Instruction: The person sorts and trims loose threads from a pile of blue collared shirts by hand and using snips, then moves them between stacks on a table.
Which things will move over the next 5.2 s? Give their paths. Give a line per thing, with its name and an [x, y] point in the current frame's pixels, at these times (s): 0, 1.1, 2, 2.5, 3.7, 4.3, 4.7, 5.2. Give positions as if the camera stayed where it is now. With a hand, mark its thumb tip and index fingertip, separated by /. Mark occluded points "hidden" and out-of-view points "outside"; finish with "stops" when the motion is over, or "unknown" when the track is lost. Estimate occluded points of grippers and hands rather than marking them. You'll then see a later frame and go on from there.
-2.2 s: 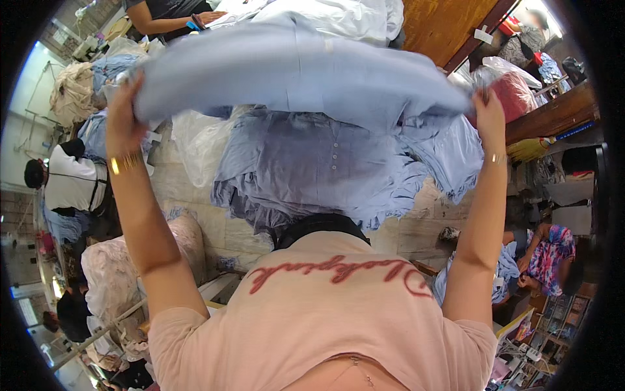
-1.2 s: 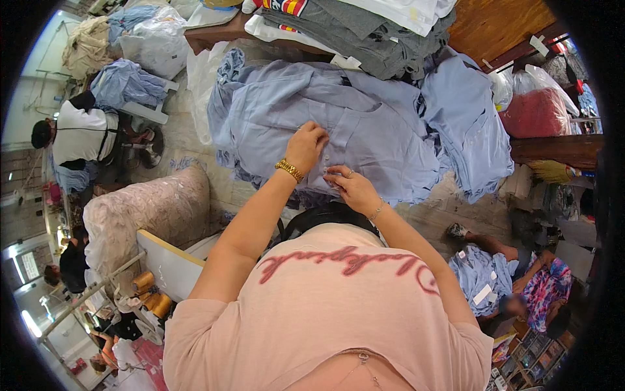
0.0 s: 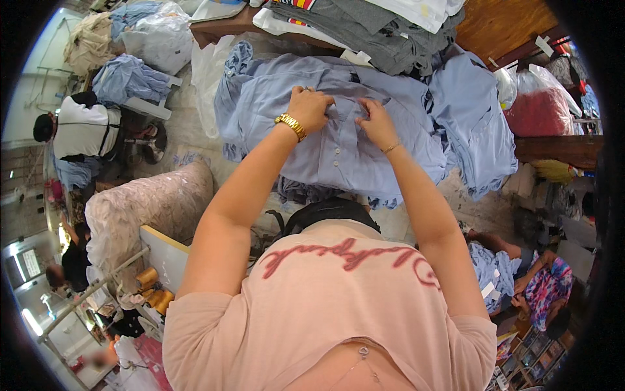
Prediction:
light blue buttoned shirt: [337, 127] [341, 154] [292, 191] [355, 147] [508, 329] [491, 366] [501, 363] [494, 322]
small metal thread snips: hidden hidden hidden [383, 177] [478, 317] hidden hidden hidden
left hand: [321, 118]/[328, 112] [330, 161]/[331, 162] [335, 150]/[334, 143] [334, 186]/[342, 172] [531, 221]/[531, 236] [450, 232]/[444, 231] [460, 258]/[452, 257] [404, 198]/[398, 197]
right hand: [360, 114]/[359, 105] [346, 169]/[347, 163] [410, 130]/[407, 134] [377, 183]/[383, 177] [458, 331]/[498, 283] [473, 335]/[473, 322] [476, 329]/[475, 317] [501, 355]/[500, 353]

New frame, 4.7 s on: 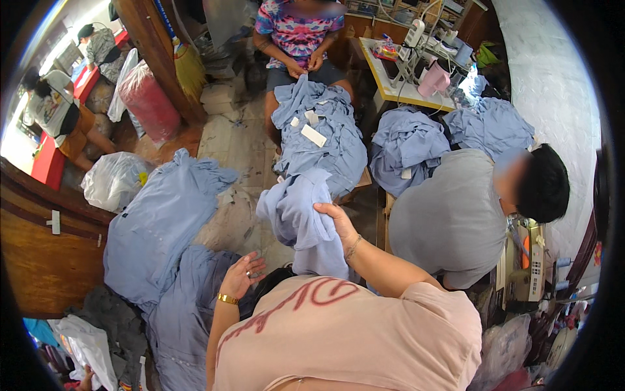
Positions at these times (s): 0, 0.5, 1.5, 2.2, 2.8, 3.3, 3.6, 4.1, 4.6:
light blue buttoned shirt: [305, 217] [338, 114] [318, 106] hidden hidden outside outside hidden hidden
light blue buttoned shirt: [184, 318] [184, 318] [184, 318] [184, 318] [189, 350] [175, 375] stops
small metal thread snips: hidden hidden hidden hidden hidden [201, 327] [196, 352] [191, 356] [195, 360]
left hand: [247, 258]/[256, 255] [227, 307]/[232, 306] [234, 325]/[235, 323] unknown
right hand: [318, 204]/[306, 207] [377, 75]/[376, 76] [344, 109]/[344, 112] [260, 244]/[262, 243] [216, 290]/[218, 284] [202, 333]/[196, 323] [198, 355]/[193, 348] [193, 358]/[193, 351] [204, 365]/[196, 360]

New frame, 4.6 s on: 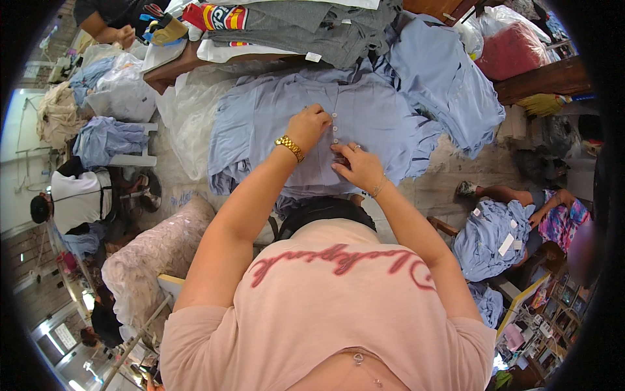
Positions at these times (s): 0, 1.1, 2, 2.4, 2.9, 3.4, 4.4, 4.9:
light blue buttoned shirt: [332, 125] [332, 125] [332, 125] [332, 125] [323, 134] [324, 135] [331, 138] [331, 138]
small metal thread snips: [339, 149] [340, 117] [339, 113] [340, 112] [408, 166] [389, 170] [342, 180] [347, 186]
left hand: [329, 122]/[328, 119] [328, 104]/[328, 103] [325, 101]/[323, 100] [316, 98]/[316, 96] [221, 174]/[223, 172] [255, 156]/[254, 161] [331, 184]/[334, 150] unknown
right hand: [336, 164]/[338, 149] [344, 121]/[353, 119] [342, 118]/[349, 117] [346, 114]/[353, 112] [399, 166]/[403, 162] [421, 155]/[422, 160] [351, 186]/[346, 178] [348, 185]/[347, 175]

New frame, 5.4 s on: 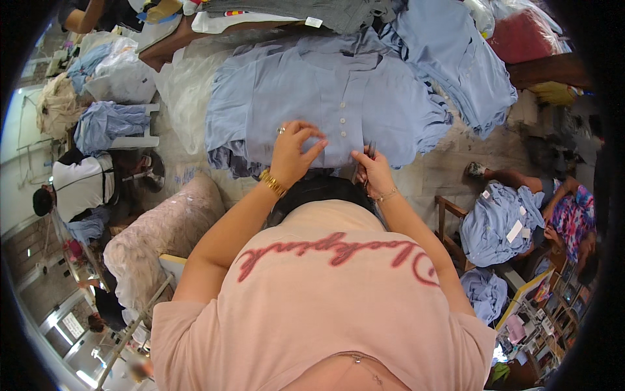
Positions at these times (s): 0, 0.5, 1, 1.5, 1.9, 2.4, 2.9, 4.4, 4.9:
light blue buttoned shirt: [334, 106] [335, 110] [341, 109] [395, 141] [468, 325] [399, 377] [383, 340] stops
small metal thread snips: [369, 152] [380, 159] [388, 161] [427, 200] [444, 349] outside hidden hidden hidden
left hand: [326, 150]/[322, 132] [335, 153]/[342, 154] [358, 154]/[354, 147] [411, 192]/[411, 183] [423, 321]/[436, 316] [412, 313]/[414, 309] [415, 295]/[417, 290] [411, 288]/[413, 283] [412, 287]/[413, 282]
right hand: [353, 153]/[358, 153] [364, 160]/[371, 160] [369, 163]/[377, 163] [426, 188]/[417, 194] [443, 334]/[452, 329] outside [385, 381]/[383, 381] [388, 378]/[385, 377] [389, 377]/[387, 377]

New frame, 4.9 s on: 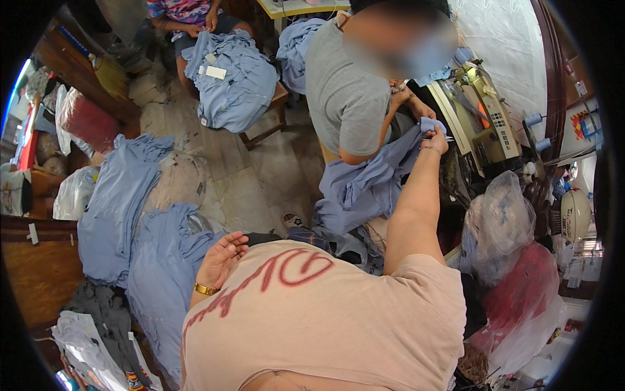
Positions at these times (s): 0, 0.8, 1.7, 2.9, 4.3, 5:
light blue buttoned shirt: [371, 176] [370, 177] [361, 186] [137, 250] [180, 232] [146, 268]
small metal thread snips: hidden hidden hidden [158, 211] [182, 198] [139, 231]
left hand: [232, 246]/[239, 234] [226, 255]/[232, 243] [214, 267]/[220, 254] [196, 274]/[187, 255] [185, 254]/[192, 242] [142, 283]/[126, 266]
right hand: [436, 125]/[436, 129] [435, 118]/[434, 123] [424, 134]/[423, 136] [148, 223]/[144, 212] [180, 189]/[166, 201] [137, 240]/[130, 234]

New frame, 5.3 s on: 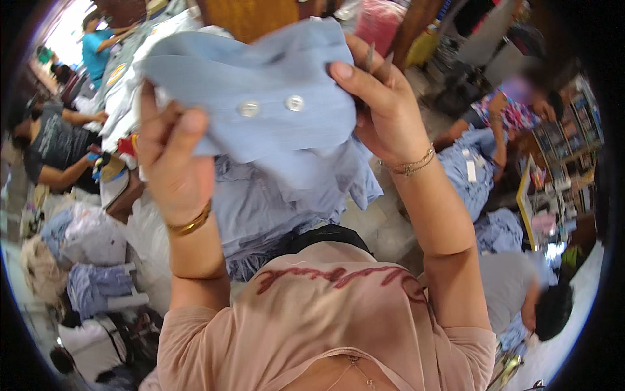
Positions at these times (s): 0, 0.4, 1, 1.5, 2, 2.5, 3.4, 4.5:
light blue buttoned shirt: [259, 103] [229, 184] [233, 192] [233, 198] [219, 200] [214, 201] [231, 194] [237, 192]
small metal thread snips: [377, 62] [281, 156] [278, 169] [273, 166] hidden hidden [261, 166] [249, 165]
left hand: [206, 118]/[168, 69] [239, 194]/[240, 186] [244, 207]/[247, 200] [240, 204]/[240, 201] [230, 191]/[215, 197] [230, 184]/[220, 175] [232, 175]/[225, 173] [247, 171]/[239, 165]
right hand: [338, 74]/[325, 46] [270, 167]/[271, 160] [272, 183]/[264, 170] [268, 175]/[263, 164] [237, 185]/[235, 185] [233, 180]/[231, 177] [237, 160]/[237, 165] [251, 162]/[255, 168]

